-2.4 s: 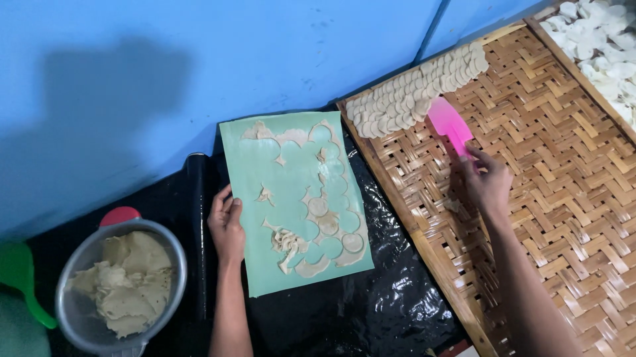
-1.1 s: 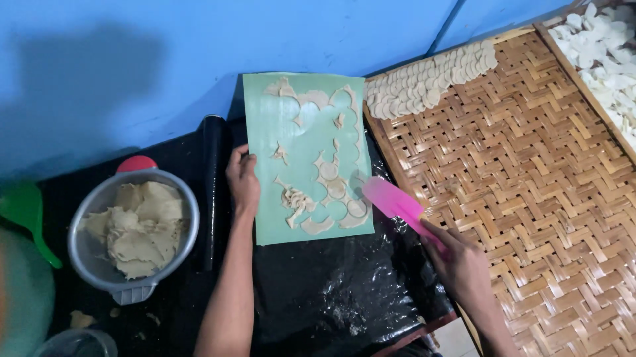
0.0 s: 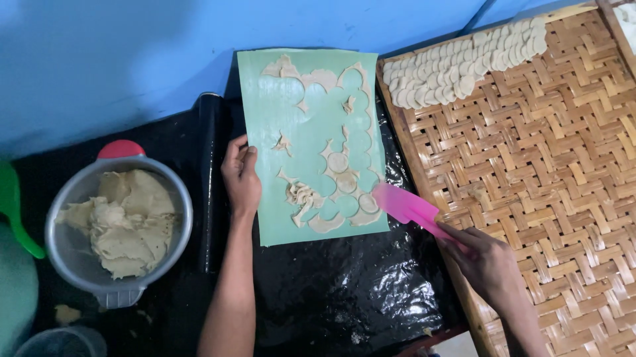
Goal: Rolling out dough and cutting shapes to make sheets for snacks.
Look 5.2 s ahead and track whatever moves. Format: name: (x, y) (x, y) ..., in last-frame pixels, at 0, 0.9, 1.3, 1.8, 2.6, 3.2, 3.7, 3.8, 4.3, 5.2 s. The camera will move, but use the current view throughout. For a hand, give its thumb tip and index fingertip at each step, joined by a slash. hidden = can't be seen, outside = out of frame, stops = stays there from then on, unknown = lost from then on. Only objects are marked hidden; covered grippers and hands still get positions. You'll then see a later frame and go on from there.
pink plastic spatula: (419, 213) (428, 200) (505, 128) (502, 118) (520, 127) (405, 192) (397, 201) (391, 209) (385, 184) (389, 194)
light green sheet: (316, 147) (317, 150) (315, 155) (315, 158) (320, 156) (316, 135) stops
round dough cutout: (369, 203) (393, 181) (484, 93) (477, 85) stops
right hand: (442, 244)/(441, 222) (462, 239)/(453, 226) (507, 166)/(512, 156) (506, 152)/(510, 143) (515, 174)/(523, 155) (426, 232)/(427, 208) (424, 231)/(421, 208) (427, 243)/(418, 220) (417, 217)/(412, 195) (430, 230)/(420, 206)

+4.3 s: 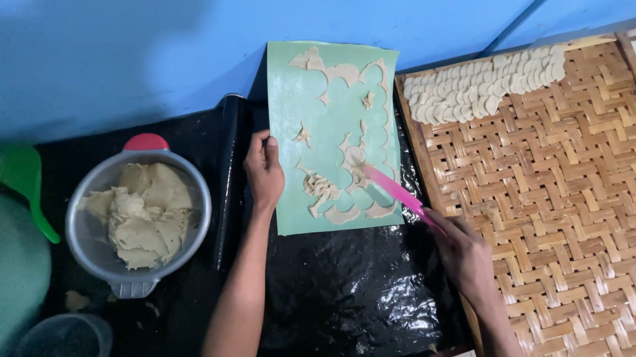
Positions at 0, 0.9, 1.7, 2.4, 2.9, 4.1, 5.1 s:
pink plastic spatula: (401, 195) (404, 206) (370, 229) (398, 192) (412, 181) (384, 195) (391, 193)
right hand: (432, 230)/(428, 209) (444, 244)/(435, 219) (417, 263)/(402, 235) (428, 225)/(425, 206) (435, 217)/(435, 199) (405, 237)/(405, 210) (409, 236)/(412, 215)

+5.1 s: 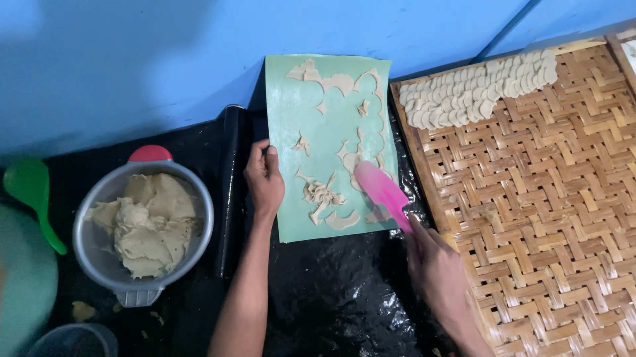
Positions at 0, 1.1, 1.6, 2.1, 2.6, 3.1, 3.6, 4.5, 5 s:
pink plastic spatula: (389, 194) (379, 205) (410, 199) (401, 201) (445, 183) (527, 138) (526, 139) (399, 187) (377, 187)
light green sheet: (332, 147) (333, 146) (333, 147) (335, 151) (332, 156) (333, 159) (335, 157) (339, 165) (336, 165)
round dough cutout: (360, 181) (360, 181) (360, 181) (361, 183) (413, 151) (512, 103) (500, 109) stops
right hand: (408, 237)/(410, 215) (399, 255)/(402, 228) (428, 243)/(432, 221) (429, 240)/(430, 225) (464, 224)/(456, 215) (527, 177)/(530, 171) (526, 177)/(533, 165) (427, 230)/(428, 211) (400, 228)/(399, 205)

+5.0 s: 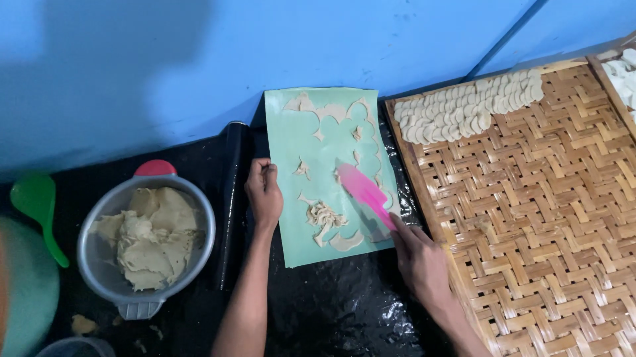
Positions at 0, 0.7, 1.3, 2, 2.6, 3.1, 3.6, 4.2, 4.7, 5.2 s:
pink plastic spatula: (371, 196) (394, 187) (394, 190) (394, 194) (416, 189) (524, 146) (520, 143) (425, 185) (420, 208) (414, 223)
light green sheet: (331, 177) (332, 177) (333, 177) (333, 176) (332, 178) (331, 180) (332, 180) (333, 179) (321, 183) (320, 190)
round dough cutout: (351, 178) (351, 178) (351, 178) (351, 178) (378, 169) (507, 116) (495, 118) hidden hidden hidden
left hand: (273, 166)/(274, 167) (274, 166)/(276, 167) (273, 165)/(275, 166) (272, 167)/(274, 167) (271, 168)/(273, 168) (271, 169)/(273, 168) (272, 169)/(275, 168) (273, 169)/(274, 157) (263, 178)/(254, 163) (281, 284)/(259, 268)
right hand: (395, 236)/(393, 214) (420, 232)/(418, 208) (425, 231)/(422, 209) (424, 230)/(425, 216) (442, 233)/(437, 219) (528, 187)/(527, 180) (527, 182)/(534, 167) (445, 230)/(449, 212) (443, 256)/(445, 238) (442, 266)/(442, 246)

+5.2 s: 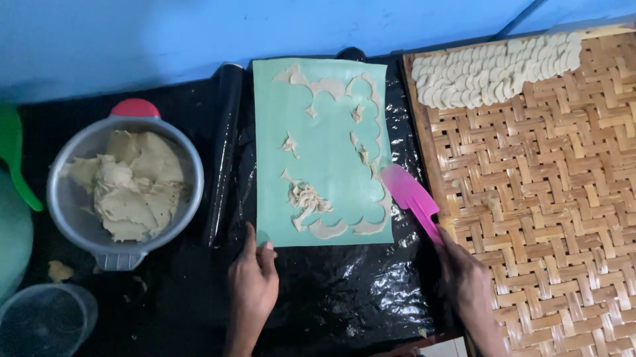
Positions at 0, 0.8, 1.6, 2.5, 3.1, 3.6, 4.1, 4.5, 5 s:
pink plastic spatula: (417, 200) (339, 228) (399, 186) (360, 198) (361, 208) (409, 205) (374, 139) (367, 150) (318, 148)
light green sheet: (323, 153) (325, 160) (320, 174) (324, 176) (326, 180) (326, 177) (321, 192) stops
left hand: (271, 244)/(250, 225) (264, 248)/(261, 229) (260, 265)/(255, 242) (262, 267)/(259, 245) (262, 268)/(259, 245) (260, 267)/(257, 245) (251, 270)/(247, 249) (249, 270)/(249, 249) (246, 263)/(246, 242)
right hand: (439, 248)/(443, 228) (385, 282)/(376, 251) (422, 221)/(422, 211) (394, 251)/(390, 226) (404, 261)/(399, 236) (435, 258)/(438, 245) (398, 176)/(401, 173) (409, 183)/(408, 174) (362, 162)/(362, 158)

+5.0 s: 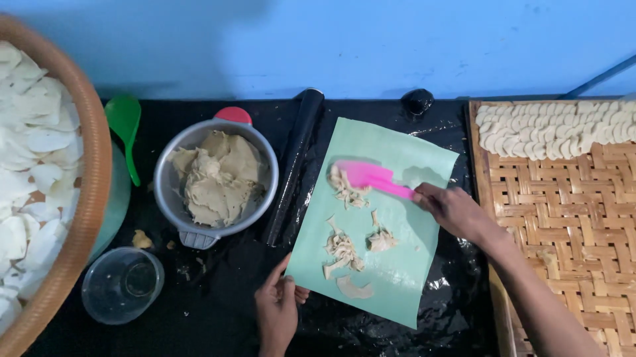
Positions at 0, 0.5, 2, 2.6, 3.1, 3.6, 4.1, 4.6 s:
pink plastic spatula: (376, 178) (429, 256) (457, 288) (420, 263) (439, 262) (398, 260) (435, 231) (406, 228)
light green sheet: (375, 219) (392, 199) (400, 193) (401, 192) (399, 188) (400, 190) (402, 197) (401, 202)
clump of dough scraps: (342, 249) (376, 233) (373, 242) (369, 230) (370, 228) (373, 226) (373, 236) (371, 241)
left hand: (291, 275)/(293, 255) (319, 265)/(318, 244) (325, 265)/(325, 246) (327, 263)/(325, 242) (329, 265)/(325, 243) (331, 265)/(327, 244) (328, 267)/(326, 246) (326, 268)/(324, 247)
right hand: (417, 198)/(417, 194) (495, 301)/(476, 268) (535, 343)/(515, 306) (481, 307)/(474, 281) (496, 306)/(492, 293) (455, 321)/(444, 291) (494, 273)/(490, 269) (464, 250)/(447, 225)

